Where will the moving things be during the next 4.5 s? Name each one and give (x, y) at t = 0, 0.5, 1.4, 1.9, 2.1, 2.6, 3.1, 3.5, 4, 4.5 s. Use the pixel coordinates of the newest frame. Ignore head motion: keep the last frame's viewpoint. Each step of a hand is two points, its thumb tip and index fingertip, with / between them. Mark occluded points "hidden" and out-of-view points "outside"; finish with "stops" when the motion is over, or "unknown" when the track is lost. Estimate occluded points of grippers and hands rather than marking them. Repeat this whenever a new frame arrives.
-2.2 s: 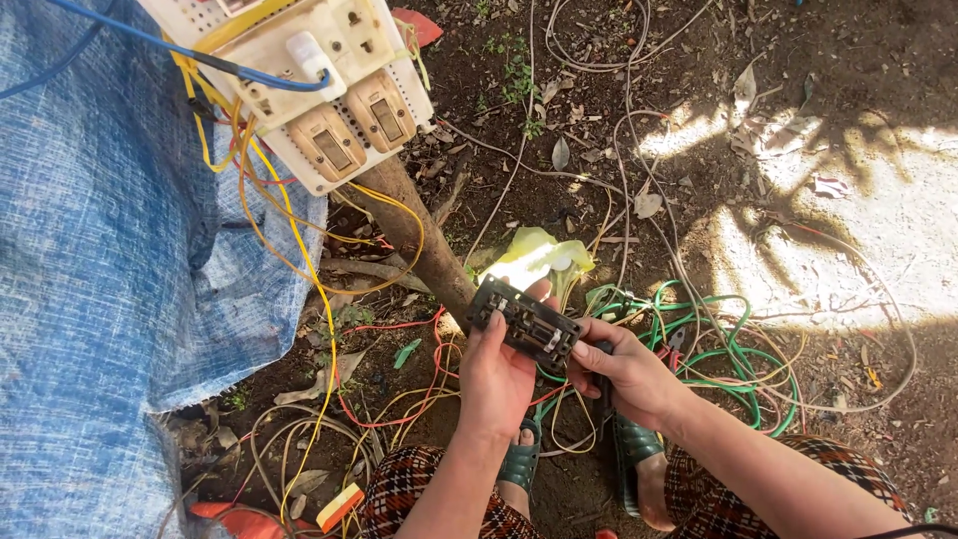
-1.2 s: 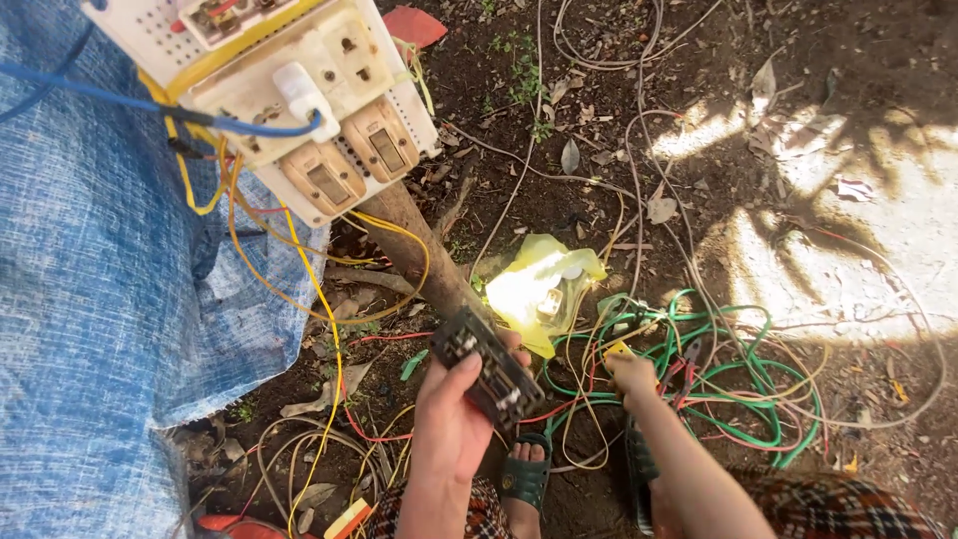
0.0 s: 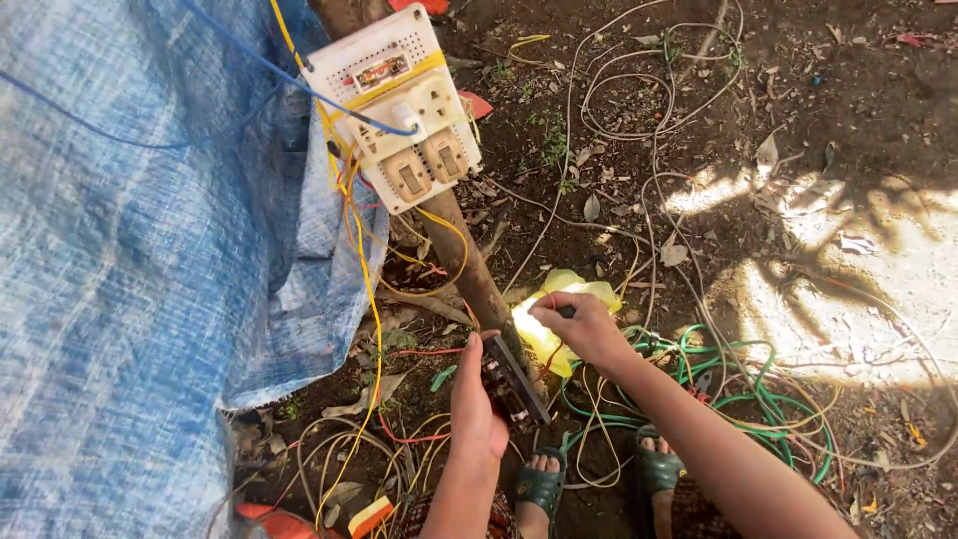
black electrical socket panel: (512, 383) (514, 397) (516, 389) (515, 389) (516, 386) (508, 381) (516, 381) (527, 381) (524, 393) (529, 401)
black-handled screwdriver: (566, 313) (571, 350) (582, 356) (603, 337) (594, 345) (600, 337) (597, 338) (584, 351) (614, 321) (607, 323)
short red wire piece: (554, 352) (549, 337) (541, 347) (540, 339) (537, 336) (537, 329) (549, 334) (541, 347) (566, 363) (553, 339)
left hand: (473, 339)/(499, 336) (522, 339)/(529, 328) (512, 328)/(517, 352) (510, 318)/(516, 343) (507, 318)/(515, 342) (498, 310)/(508, 332) (528, 341)/(521, 308) (534, 341)/(538, 356) (537, 355)/(540, 366) (505, 324)/(516, 336)
right hand: (538, 316)/(535, 320) (539, 350)/(533, 356) (549, 354)/(542, 357) (569, 337)/(559, 334) (557, 341)/(545, 335) (559, 326)/(548, 326) (564, 345)/(555, 337) (549, 353)/(542, 352) (579, 322)/(572, 332) (568, 325)/(566, 322)

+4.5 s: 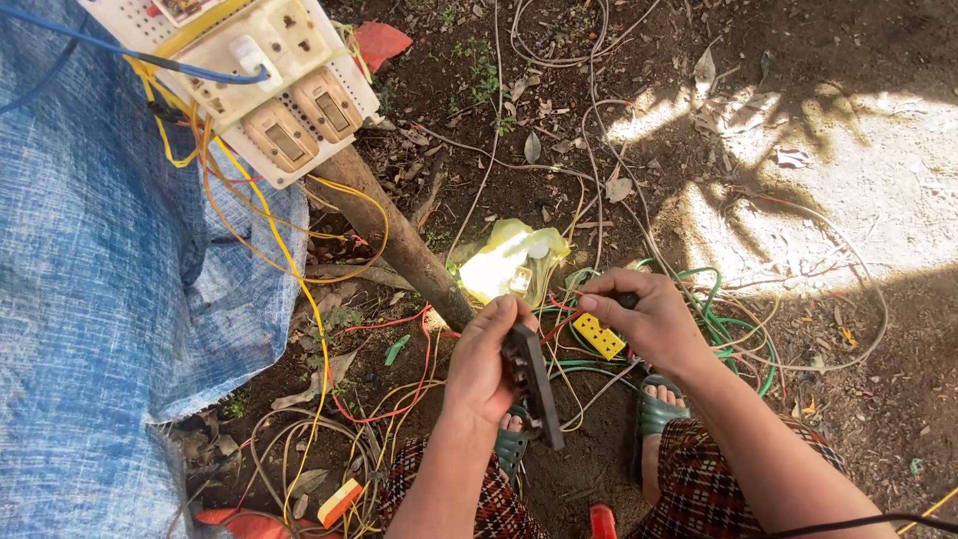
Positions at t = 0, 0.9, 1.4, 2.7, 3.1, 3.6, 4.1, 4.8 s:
black electrical socket panel: (534, 383) (562, 318) (545, 321) (531, 344) (532, 354) (504, 361) (501, 364) (518, 364)
black-handled screwdriver: (624, 301) (629, 303) (641, 301) (612, 332) (603, 338) (591, 352) stops
short red wire piece: (563, 317) (591, 283) (577, 281) (566, 320) (558, 332) (538, 344) (534, 344) (547, 395)
left hand: (511, 299)/(522, 312) (551, 315)/(553, 284) (526, 321)/(524, 288) (504, 327)/(516, 277) (504, 326)/(523, 280) (500, 324)/(539, 294) (507, 323)/(543, 299) (505, 328)/(533, 286)
right hand: (580, 303)/(577, 298) (594, 288)/(587, 283) (611, 276)/(602, 286) (570, 328)/(561, 327) (566, 337)/(551, 334) (550, 350)/(540, 351) (536, 348)/(529, 350) (537, 351)/(533, 347)

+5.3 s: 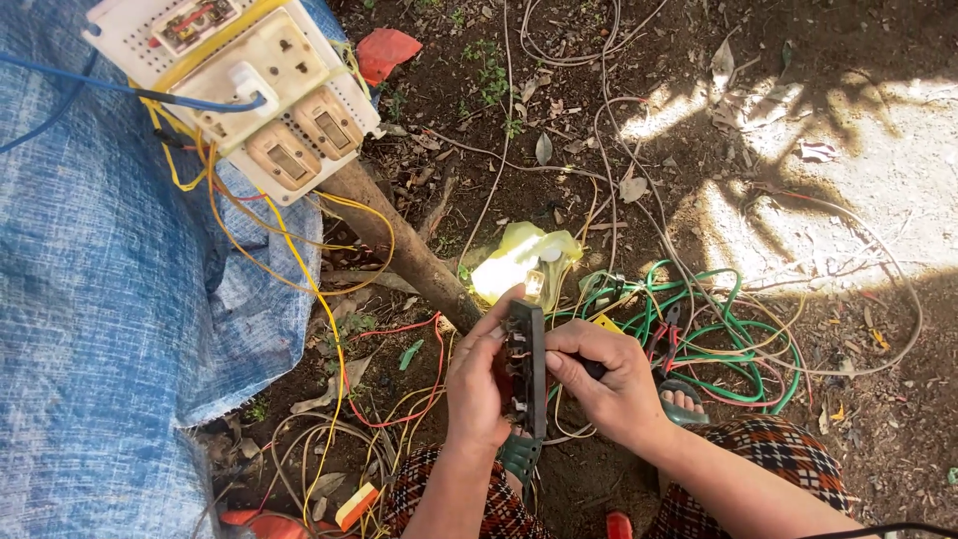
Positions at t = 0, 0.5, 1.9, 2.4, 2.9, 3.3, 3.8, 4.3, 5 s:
black electrical socket panel: (528, 370) (530, 369) (551, 341) (546, 344) (538, 356) (538, 365) (543, 365) stops
black-handled screwdriver: (591, 368) (594, 377) (601, 352) (588, 357) (590, 355) (594, 368) (598, 371) (600, 373) (601, 359)
short red wire piece: hidden hidden hidden (543, 347) (535, 353) (537, 372) (540, 374) (544, 377) (551, 359)
left hand: (501, 334)/(522, 286) (506, 339)/(502, 298) (537, 340)/(532, 338) (538, 340)/(531, 338) (515, 342)/(519, 346) (529, 363)/(535, 350) (539, 360)/(535, 351) (533, 363)/(539, 356) (532, 361)/(547, 348)
right hand: (543, 365)/(535, 354) (551, 380)/(549, 361) (563, 350)/(584, 310) (564, 354)/(552, 340) (548, 359)/(550, 353) (548, 378)/(549, 368) (553, 378)/(551, 368) (555, 380)/(555, 373) (558, 366)/(564, 364)

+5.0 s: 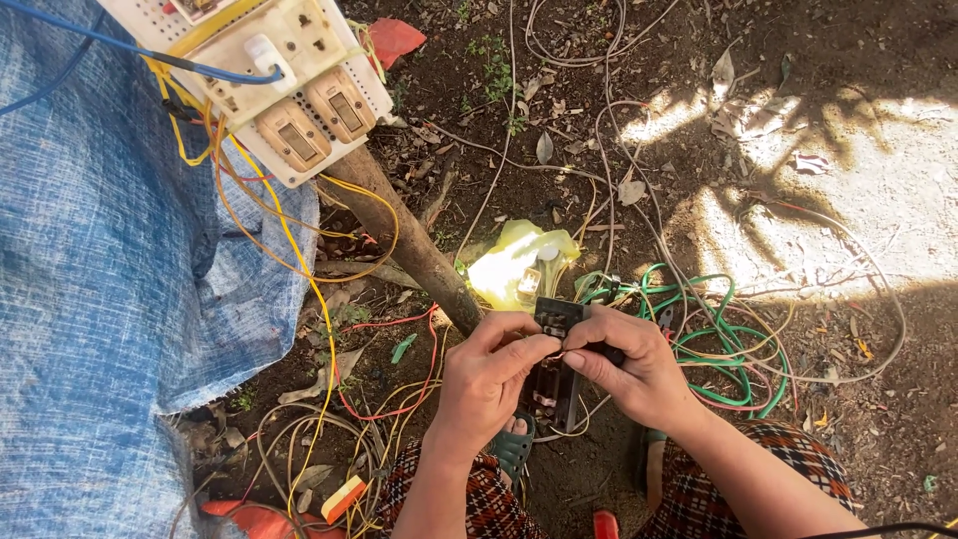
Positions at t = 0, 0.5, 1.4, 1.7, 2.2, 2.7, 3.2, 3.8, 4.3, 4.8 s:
black electrical socket panel: (554, 364) (555, 365) (549, 342) (549, 332) (548, 325) (548, 326) (545, 332) stops
black-handled screwdriver: (608, 355) (606, 348) (624, 335) hidden hidden hidden hidden hidden hidden hidden
short red wire piece: (558, 353) (555, 347) (564, 322) (565, 318) (562, 317) (559, 315) (555, 314) (556, 324) stops
left hand: (538, 355)/(555, 342) (548, 348)/(549, 338) (542, 333)/(547, 308) (557, 337)/(542, 301) (570, 347)/(540, 302) (568, 347)/(541, 301) (537, 335)/(533, 302) (520, 326)/(525, 301) stops
right hand: (565, 361)/(571, 358) (567, 352)/(566, 352) (580, 325)/(571, 312) (577, 324)/(577, 308) (579, 332)/(582, 316) (583, 334)/(576, 320) (570, 316)/(566, 309) (571, 318)/(563, 314) (572, 320)/(562, 319) (566, 322)/(560, 324)

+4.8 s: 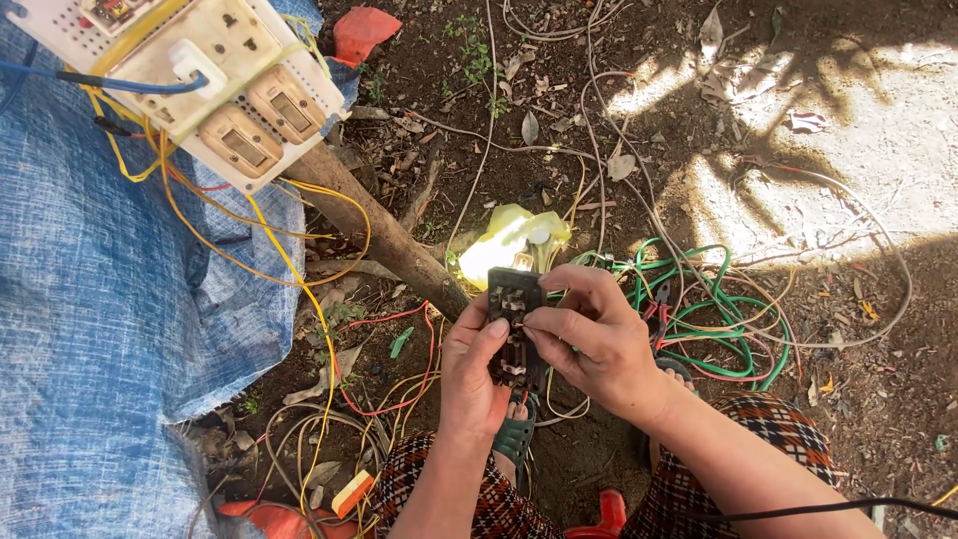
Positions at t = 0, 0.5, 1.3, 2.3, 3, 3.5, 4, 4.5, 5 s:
short red wire piece: (519, 326) hidden hidden hidden hidden (517, 309) (521, 308) (526, 308) hidden
left hand: (499, 327)/(503, 295) (501, 327)/(502, 293) (507, 323)/(498, 287) (505, 319)/(496, 282) (502, 317)/(495, 282) (487, 317)/(483, 282) (489, 323)/(485, 285) (468, 317)/(479, 287) (476, 327)/(480, 294)
right hand: (535, 319)/(528, 322) (542, 317)/(534, 324) (547, 315)/(538, 317) (542, 310)/(537, 313) (533, 312)/(534, 315) (526, 305)/(523, 306) (526, 314)/(536, 307) (528, 314)/(512, 301) (532, 318)/(524, 315)

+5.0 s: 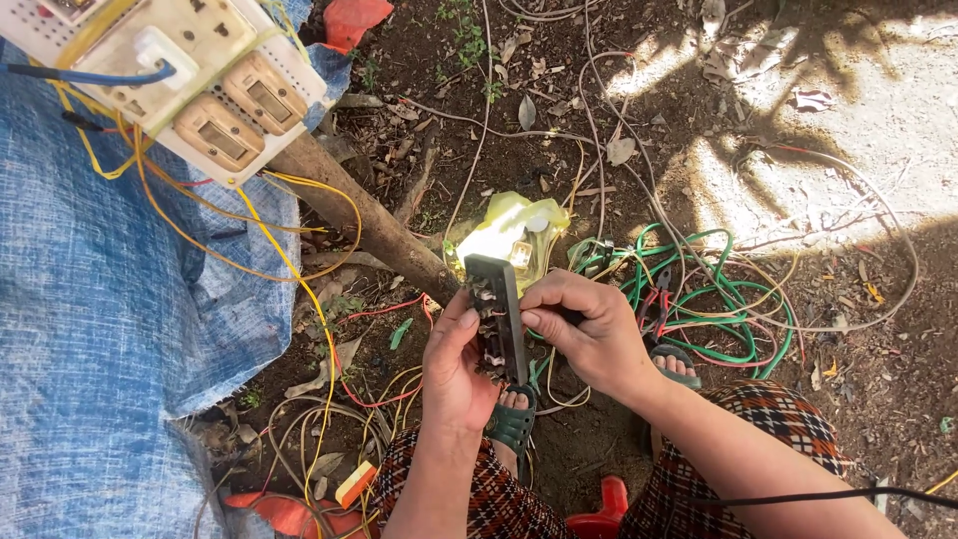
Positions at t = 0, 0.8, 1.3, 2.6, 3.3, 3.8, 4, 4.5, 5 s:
black electrical socket panel: (497, 320) (511, 321) (519, 329) (522, 309) (512, 330) (510, 332) (511, 332) (533, 399) (521, 342)
short red wire piece: hidden hidden hidden (497, 339) (500, 366) (497, 363) (498, 363) (506, 373) (511, 383)
left hand: (470, 321)/(475, 287) (480, 308)/(477, 281) (509, 325)/(505, 317) (483, 339)/(476, 334) (489, 366)/(500, 370) (491, 373)/(492, 373) (497, 383)/(516, 392) (505, 383)/(493, 372) (500, 377)/(524, 403)
right hand: (524, 312)/(515, 309) (525, 321)/(526, 323) (531, 326)/(532, 331) (517, 334)/(510, 323) (523, 375)/(502, 356) (524, 377)/(503, 359) (524, 378)/(505, 359) (525, 380)/(516, 377) (531, 382)/(519, 372)

